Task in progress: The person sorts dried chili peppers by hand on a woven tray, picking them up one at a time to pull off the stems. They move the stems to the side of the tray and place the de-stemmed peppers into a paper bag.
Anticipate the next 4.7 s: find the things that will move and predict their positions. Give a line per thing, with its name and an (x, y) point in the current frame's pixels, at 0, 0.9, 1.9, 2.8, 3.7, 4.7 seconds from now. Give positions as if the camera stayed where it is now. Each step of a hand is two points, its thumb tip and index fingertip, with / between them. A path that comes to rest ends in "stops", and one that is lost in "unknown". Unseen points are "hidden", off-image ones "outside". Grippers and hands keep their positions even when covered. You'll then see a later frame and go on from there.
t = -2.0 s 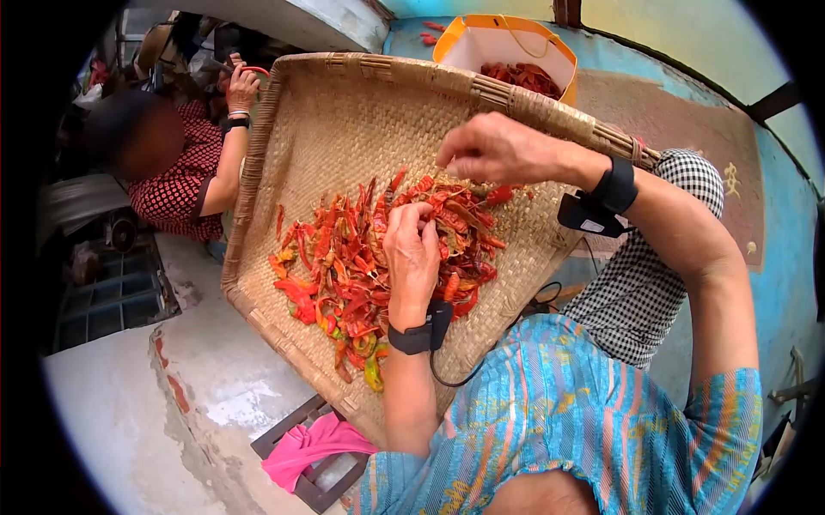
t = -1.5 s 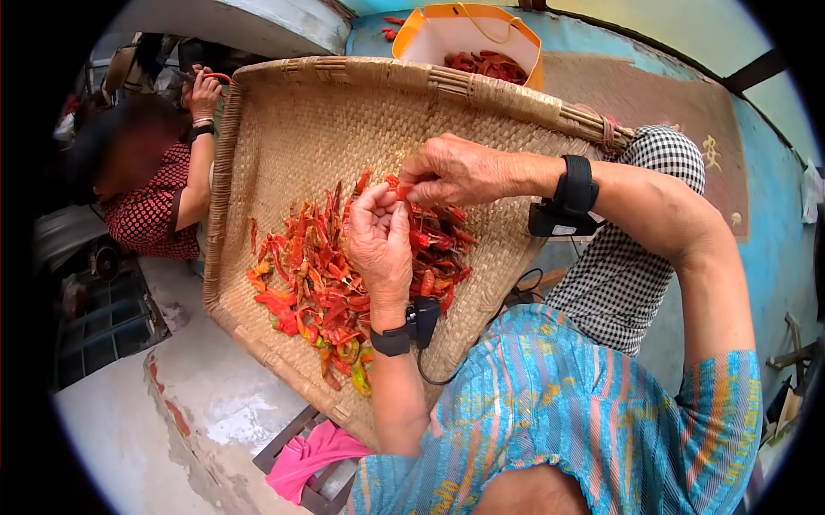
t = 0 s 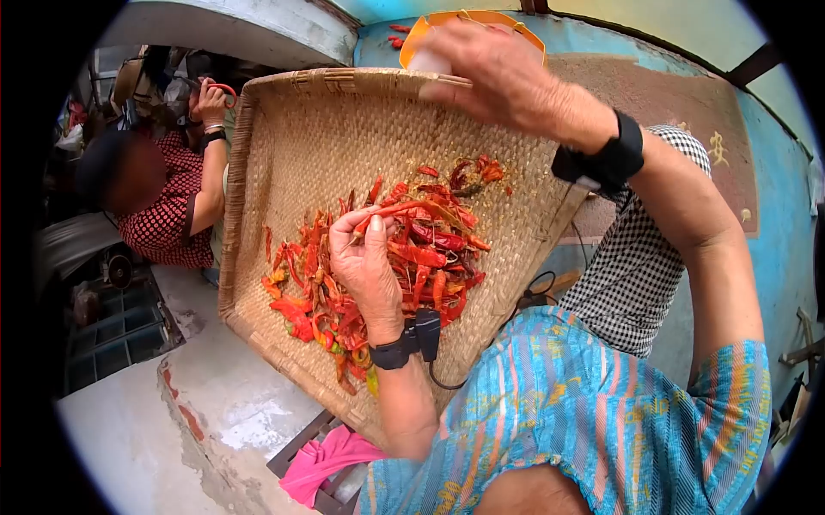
long thin red chili pepper: (391, 211) (429, 184) hidden hidden hidden hidden
left hand: (374, 212)/(367, 208) (393, 223)/(386, 204) (407, 223)/(403, 216) (396, 222)/(387, 206) (415, 191)/(414, 184) (423, 210)/(417, 203)
right hand: (421, 81)/(410, 41) (452, 181)/(452, 164) (456, 36)/(449, 11) (420, 208)/(409, 177) (449, 172)/(422, 153) (464, 187)/(469, 175)

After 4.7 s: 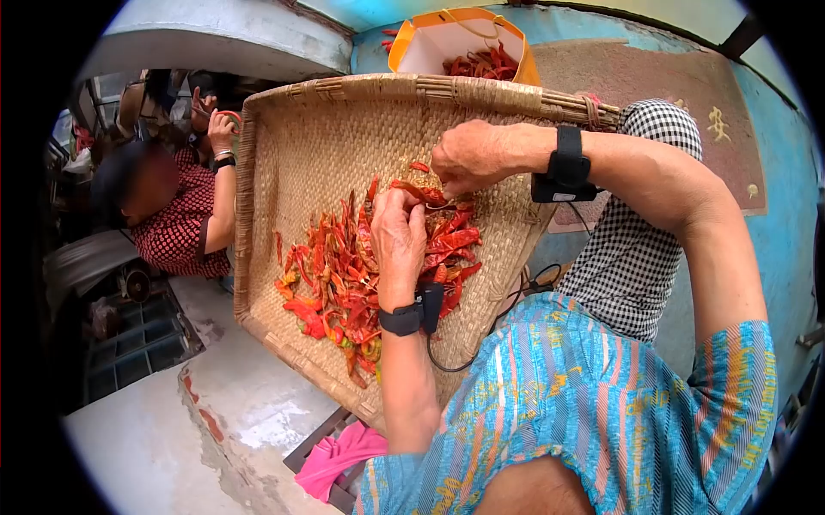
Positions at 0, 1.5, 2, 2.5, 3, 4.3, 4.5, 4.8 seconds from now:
dried red chili pepper: (412, 192) (416, 174) hidden hidden hidden hidden hidden hidden
dried red chili pepper: hidden hidden hidden hidden hidden hidden (412, 237) (347, 139)
left hand: (415, 204)/(409, 198) (405, 213)/(400, 209) (397, 251)/(392, 249) (385, 308)/(374, 308) (353, 334)/(345, 332) (364, 321)/(363, 317) (363, 324)/(360, 321) (366, 319)/(365, 315)
right hand: (452, 180)/(456, 167) (433, 169)/(435, 158) (359, 92)/(321, 36) outside outside (434, 243)/(430, 234) (420, 239)/(414, 233) (353, 135)/(341, 133)

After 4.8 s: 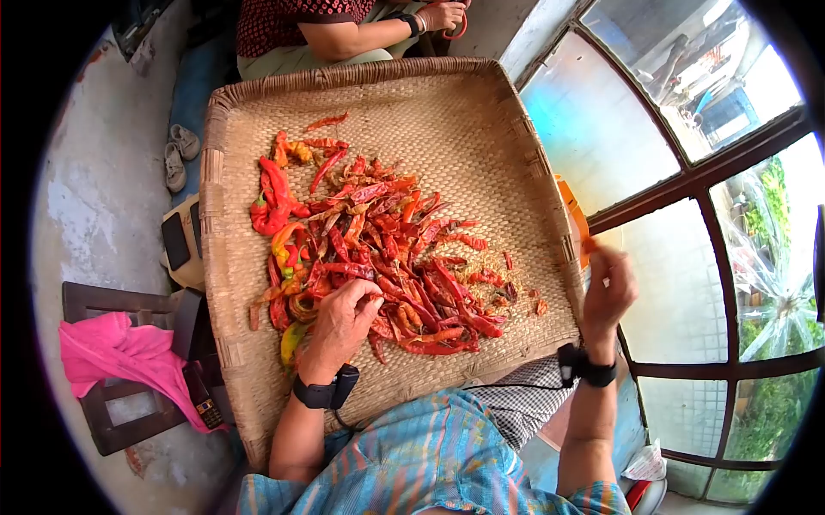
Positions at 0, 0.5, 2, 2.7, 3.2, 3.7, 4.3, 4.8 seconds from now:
pile of dried red chili peppers: (393, 255) (393, 255) (393, 255) (393, 255) (393, 255) (416, 251) (460, 265) (459, 267)
dried red chili pepper: hidden (410, 297) (599, 231) hidden hidden hidden hidden hidden
orange-red dried chili pepper: hidden hidden hidden hidden (450, 295) (572, 236) hidden hidden
left hand: (379, 295)/(375, 288) (420, 298)/(418, 292) (407, 274)/(410, 264) (415, 286)/(416, 267) (441, 289)/(444, 278) (382, 208)/(379, 173) (467, 249)/(479, 217) (393, 255)/(407, 236)
right hand: (594, 249)/(595, 241) (426, 321)/(428, 305) (618, 216)/(620, 208) (513, 275)/(515, 263) (455, 314)/(456, 297) (569, 243)/(571, 244) (490, 284)/(492, 261) (483, 303)/(485, 286)

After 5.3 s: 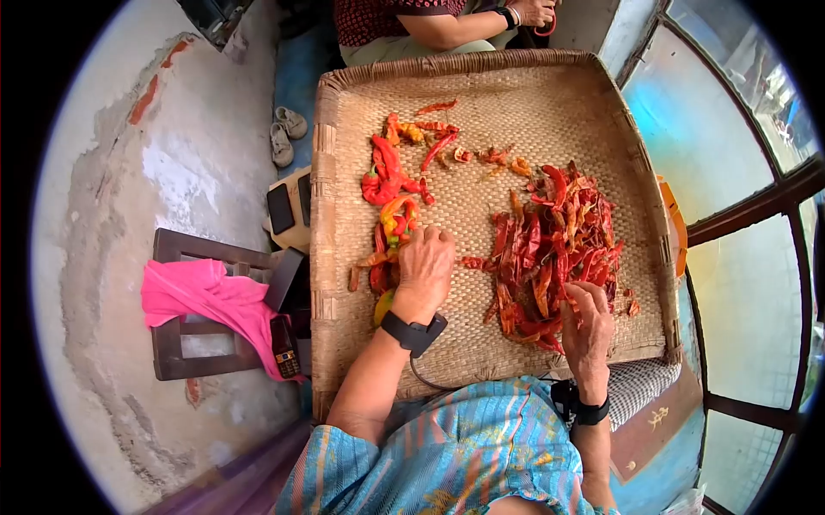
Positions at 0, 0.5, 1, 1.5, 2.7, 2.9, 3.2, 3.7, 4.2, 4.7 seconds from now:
dried red chili pepper: hidden hidden hidden hidden (609, 261) (653, 262) (682, 242) hidden hidden hidden
left hand: (437, 250)/(441, 239) (468, 154)/(450, 133) (478, 119)/(461, 99) (503, 150)/(490, 140) (545, 268)/(565, 239) (520, 260)/(534, 230) (515, 258)/(534, 229) (516, 257)/(533, 229) (472, 207)/(476, 186) (474, 208)/(474, 185)
right hand: (567, 303)/(569, 286) (583, 308)/(587, 292) (591, 307)/(595, 293) (579, 305)/(583, 290) (600, 281)/(606, 275) (654, 262)/(655, 262) (645, 246)/(653, 232) (618, 245)/(622, 243) (685, 208)/(690, 203) (610, 252)/(614, 250)

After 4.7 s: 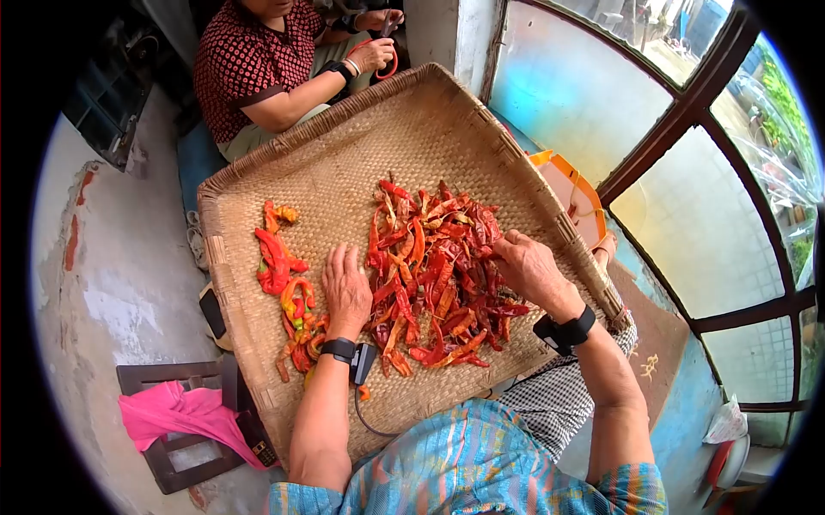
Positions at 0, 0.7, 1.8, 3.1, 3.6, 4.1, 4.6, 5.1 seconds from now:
dark red dried chili pepper: hidden hidden (506, 311) (506, 311) (506, 311) (506, 311) (504, 303) (567, 208)
right hand: (502, 256)/(504, 253) (495, 234)/(502, 228) (566, 185)/(576, 162) (528, 256)/(528, 253) (518, 295)/(506, 267) (559, 217)/(554, 210) (520, 302)/(522, 294) (545, 245)/(543, 226)

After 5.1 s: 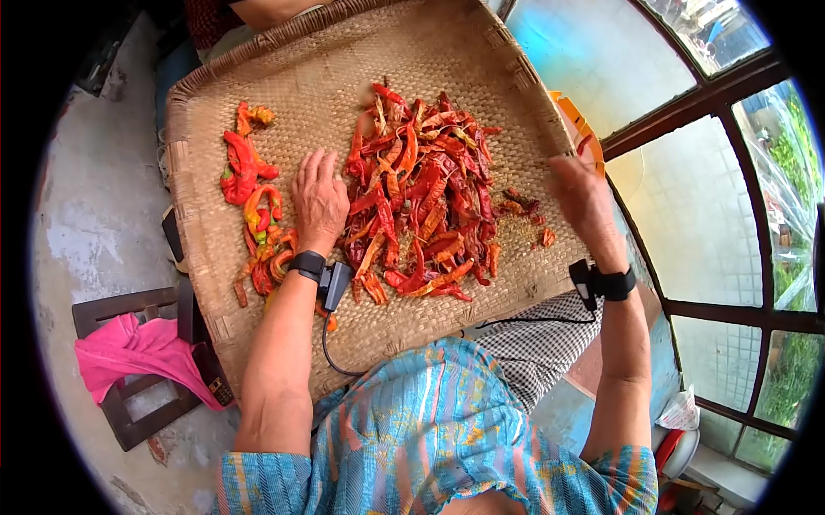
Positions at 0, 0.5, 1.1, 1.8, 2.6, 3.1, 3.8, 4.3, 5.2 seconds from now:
dried red chili pepper: hidden hidden hidden hidden (484, 180) (481, 217) hidden hidden hidden
orange-red dried chili pepper: hidden hidden hidden hidden hidden hidden (481, 203) (489, 144) hidden
pale red dried chili pepper: hidden hidden hidden hidden hidden (509, 172) (509, 172) (509, 172) (528, 209)
left hand: (333, 173)/(329, 149) (334, 173)/(330, 149) (335, 173)/(330, 149) (407, 204)/(403, 172) (486, 189)/(485, 179) (474, 230)/(472, 218) (465, 210)/(467, 191) (498, 149)/(490, 142) (487, 206)/(502, 203)
right hand: (551, 180)/(552, 159) (521, 210)/(529, 205) (494, 200)/(507, 205) (610, 148)/(621, 139) (524, 239)/(527, 227) (470, 251)/(477, 239) (496, 219)/(488, 213) (500, 238)/(512, 219) (547, 227)/(540, 220)

